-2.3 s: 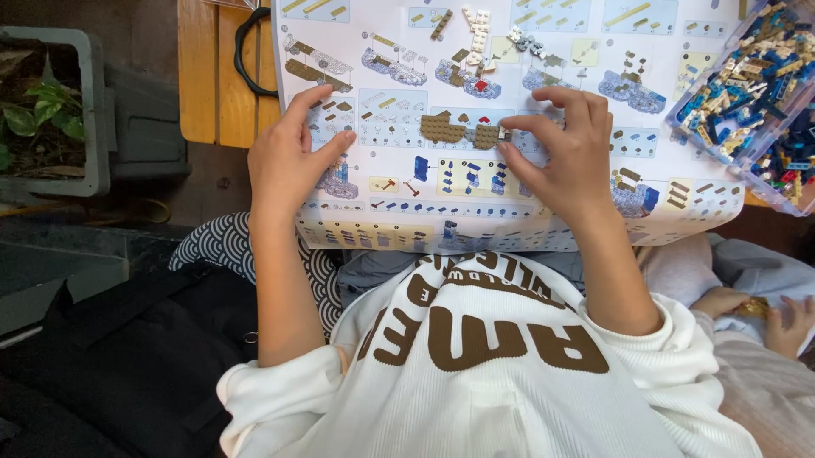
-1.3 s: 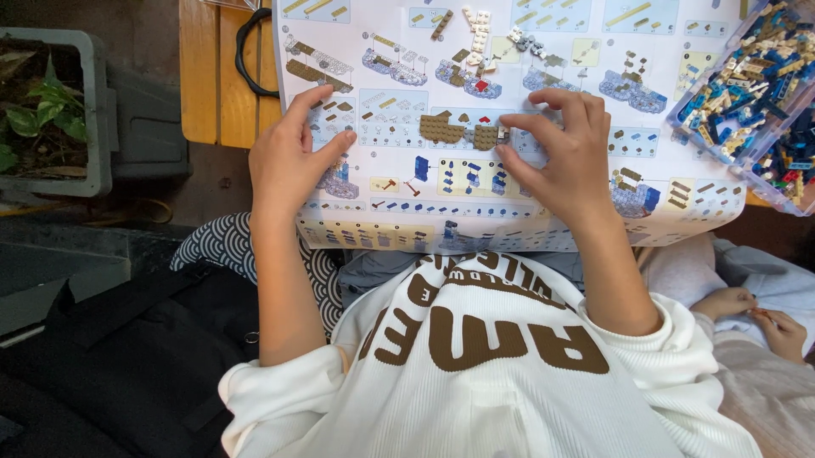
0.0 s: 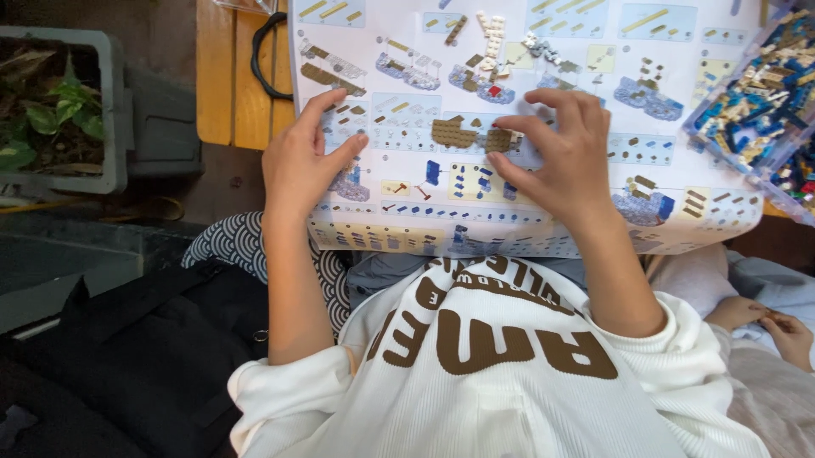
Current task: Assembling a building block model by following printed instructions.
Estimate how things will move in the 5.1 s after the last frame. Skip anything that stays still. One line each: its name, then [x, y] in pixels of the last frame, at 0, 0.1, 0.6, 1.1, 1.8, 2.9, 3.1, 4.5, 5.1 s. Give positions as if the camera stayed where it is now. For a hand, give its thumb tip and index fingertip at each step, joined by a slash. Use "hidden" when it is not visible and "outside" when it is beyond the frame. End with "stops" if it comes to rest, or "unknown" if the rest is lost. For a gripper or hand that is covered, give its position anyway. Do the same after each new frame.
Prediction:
small white plate brick: hidden hidden [568, 131] [569, 131] [570, 127] [563, 124] [563, 124] [540, 133] [505, 137]
small white plate brick: [493, 47] [493, 47] [493, 47] [493, 47] [493, 47] [479, 55] [481, 55] [411, 138] [471, 139]
left hand: [361, 135]/[344, 93] [361, 135]/[344, 93] [363, 136]/[347, 86] [364, 136]/[346, 83] [362, 136]/[345, 77] [491, 52]/[473, 54] [485, 52]/[468, 52] [410, 143]/[407, 137] [464, 138]/[462, 134]
right hand: [491, 150]/[501, 123] [494, 150]/[508, 120] [571, 130]/[581, 106] [570, 125]/[577, 108] [576, 123]/[576, 116] [571, 126]/[579, 121] [573, 125]/[580, 120] [541, 135]/[548, 127] [511, 136]/[515, 129]

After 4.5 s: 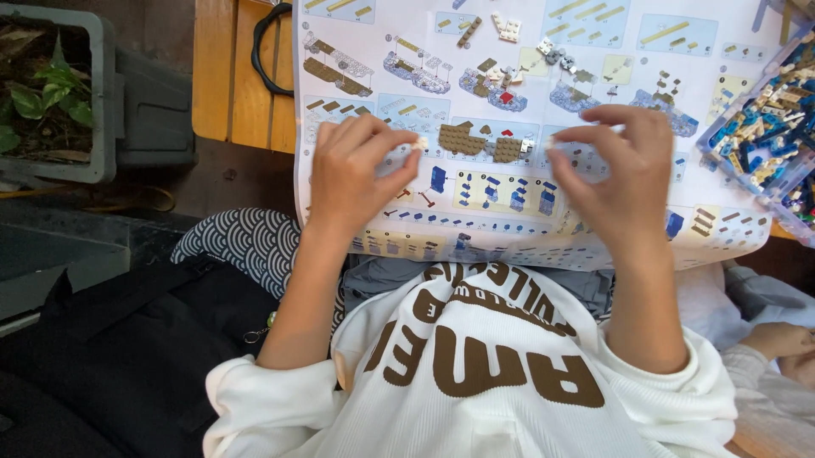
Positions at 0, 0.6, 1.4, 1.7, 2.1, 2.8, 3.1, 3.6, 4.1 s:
small white plate brick: [551, 142] [515, 145] stops
small white plate brick: [420, 142] [483, 147] [441, 143] [435, 143] [433, 142] [435, 142] [435, 141] [433, 140] [429, 124]
left hand: [417, 148]/[415, 141] [474, 145]/[473, 140] [436, 148]/[437, 137] [428, 147]/[428, 140] [427, 148]/[427, 140] [428, 148]/[428, 141] [428, 148]/[428, 142] [427, 149]/[427, 141] [421, 131]/[425, 122]
right hand: [553, 145]/[561, 138] [522, 144]/[527, 138] [522, 145]/[524, 134] [529, 141]/[533, 132] [575, 129]/[577, 122] stops

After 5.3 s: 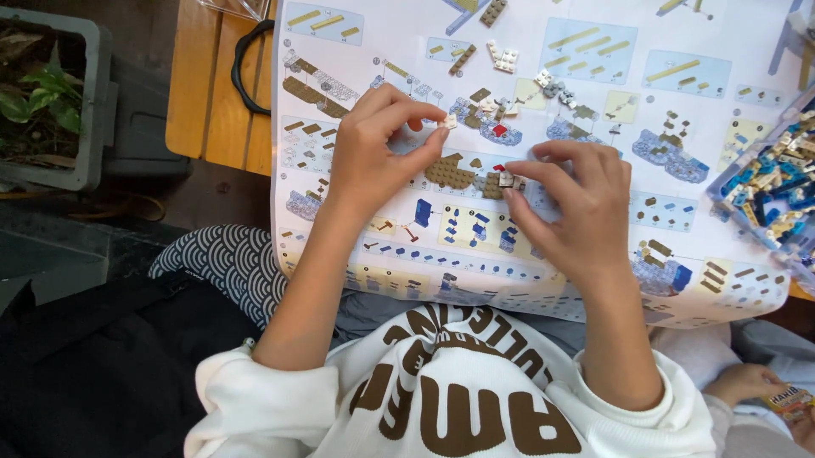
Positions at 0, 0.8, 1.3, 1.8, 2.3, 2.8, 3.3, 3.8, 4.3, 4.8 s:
left hand: [442, 129]/[445, 118] [439, 133]/[440, 122] [438, 132]/[439, 122] [451, 119]/[449, 110] [415, 161]/[416, 121] [354, 179]/[323, 123] [356, 176]/[320, 105] stops
right hand: [510, 186]/[512, 169] [510, 184]/[512, 169] [509, 183]/[508, 170] [509, 181]/[507, 172] [510, 180]/[511, 167] [513, 180]/[514, 166] [512, 180]/[513, 165] [512, 178]/[513, 164] [536, 148]/[529, 123] [472, 64]/[474, 64]

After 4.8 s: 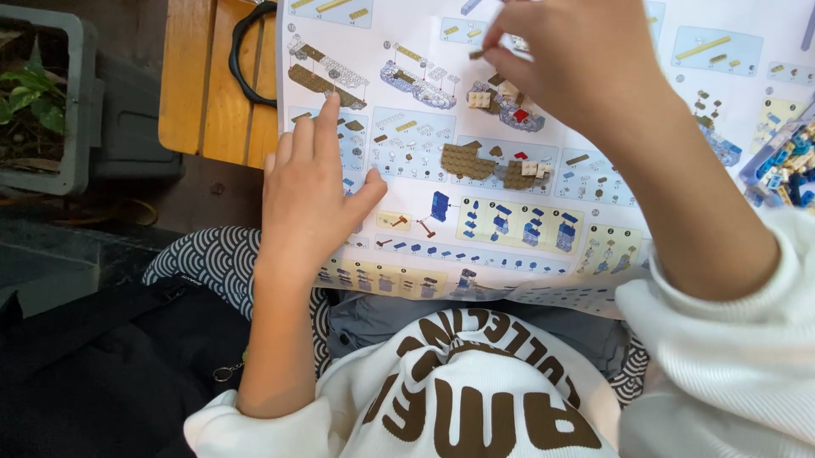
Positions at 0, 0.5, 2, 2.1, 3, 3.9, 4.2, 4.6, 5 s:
narrow brown plate: [481, 53] [495, 145] hidden hidden hidden hidden hidden hidden hidden
left hand: [373, 169]/[333, 97] [371, 168]/[333, 97] [497, 180]/[503, 149] [498, 179]/[504, 153] [500, 171]/[502, 157] [485, 181]/[474, 150] [493, 182]/[486, 155] [509, 184]/[500, 157] [513, 183]/[504, 154]
right hand: [496, 45]/[497, 44] [501, 146]/[501, 133] [516, 187]/[536, 150] [515, 185]/[533, 153] [507, 181]/[523, 153] [546, 169]/[548, 152] [544, 169]/[546, 155] [535, 168]/[538, 151] [530, 164]/[532, 154]

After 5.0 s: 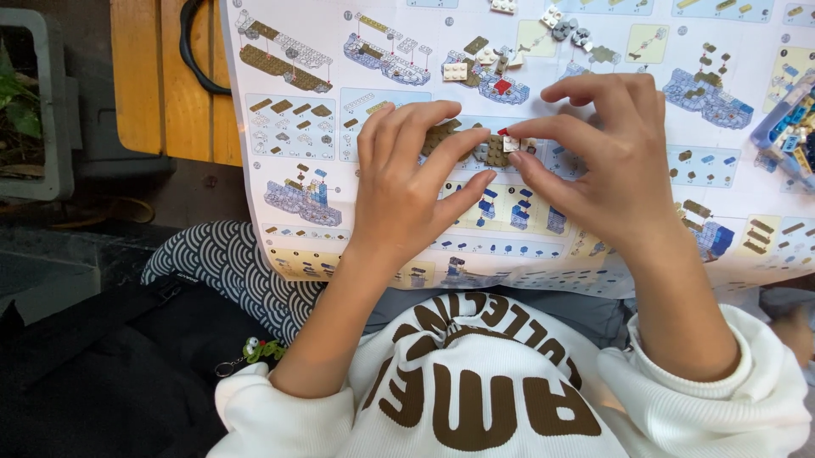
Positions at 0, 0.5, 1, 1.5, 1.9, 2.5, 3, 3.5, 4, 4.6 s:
left hand: [493, 165]/[481, 134] [491, 164]/[487, 138] [491, 156]/[478, 124] [465, 164]/[451, 118] [472, 164]/[464, 122] [474, 152]/[473, 122] [476, 152]/[477, 133] [480, 154]/[476, 133] [445, 86]/[446, 75] [445, 79]/[443, 72]
right hand: [511, 142]/[512, 131] [525, 144]/[533, 127] [527, 143]/[525, 127] [541, 144]/[533, 128] [537, 144]/[532, 128] [533, 142]/[513, 121] [552, 131]/[522, 116] [563, 133]/[537, 118] [554, 145]/[541, 127] [548, 151]/[539, 130]

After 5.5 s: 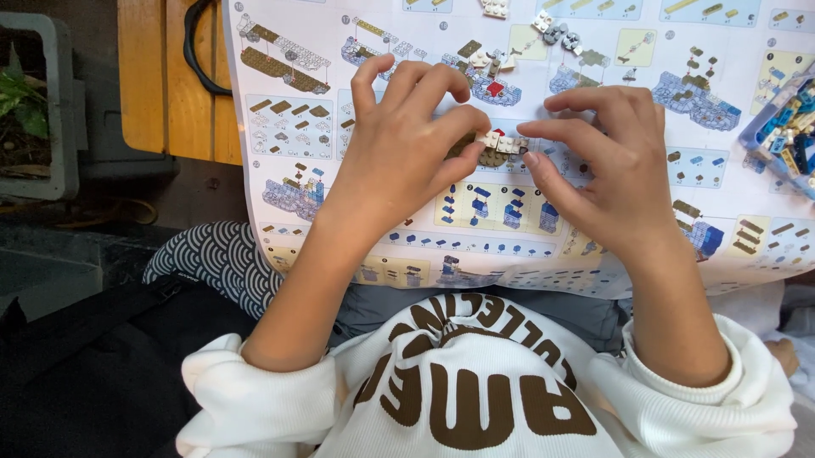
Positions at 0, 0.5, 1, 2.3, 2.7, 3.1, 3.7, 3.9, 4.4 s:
small white plate brick: [489, 139] [447, 120] [443, 127] [479, 141] stops
left hand: [478, 134]/[475, 134] [439, 118]/[436, 114] [435, 126]/[432, 120] [472, 139]/[467, 136] [470, 136]/[466, 136] [473, 135]/[469, 137] [478, 136]/[469, 136] [481, 137]/[471, 137] [415, 130]/[409, 112]
right hand: [529, 147]/[523, 129] [491, 167]/[501, 129] [476, 163]/[496, 127] [505, 154]/[515, 124] [507, 141]/[508, 127] [508, 139]/[506, 133] [508, 139]/[505, 133] [508, 140]/[505, 132] [528, 140]/[528, 119]

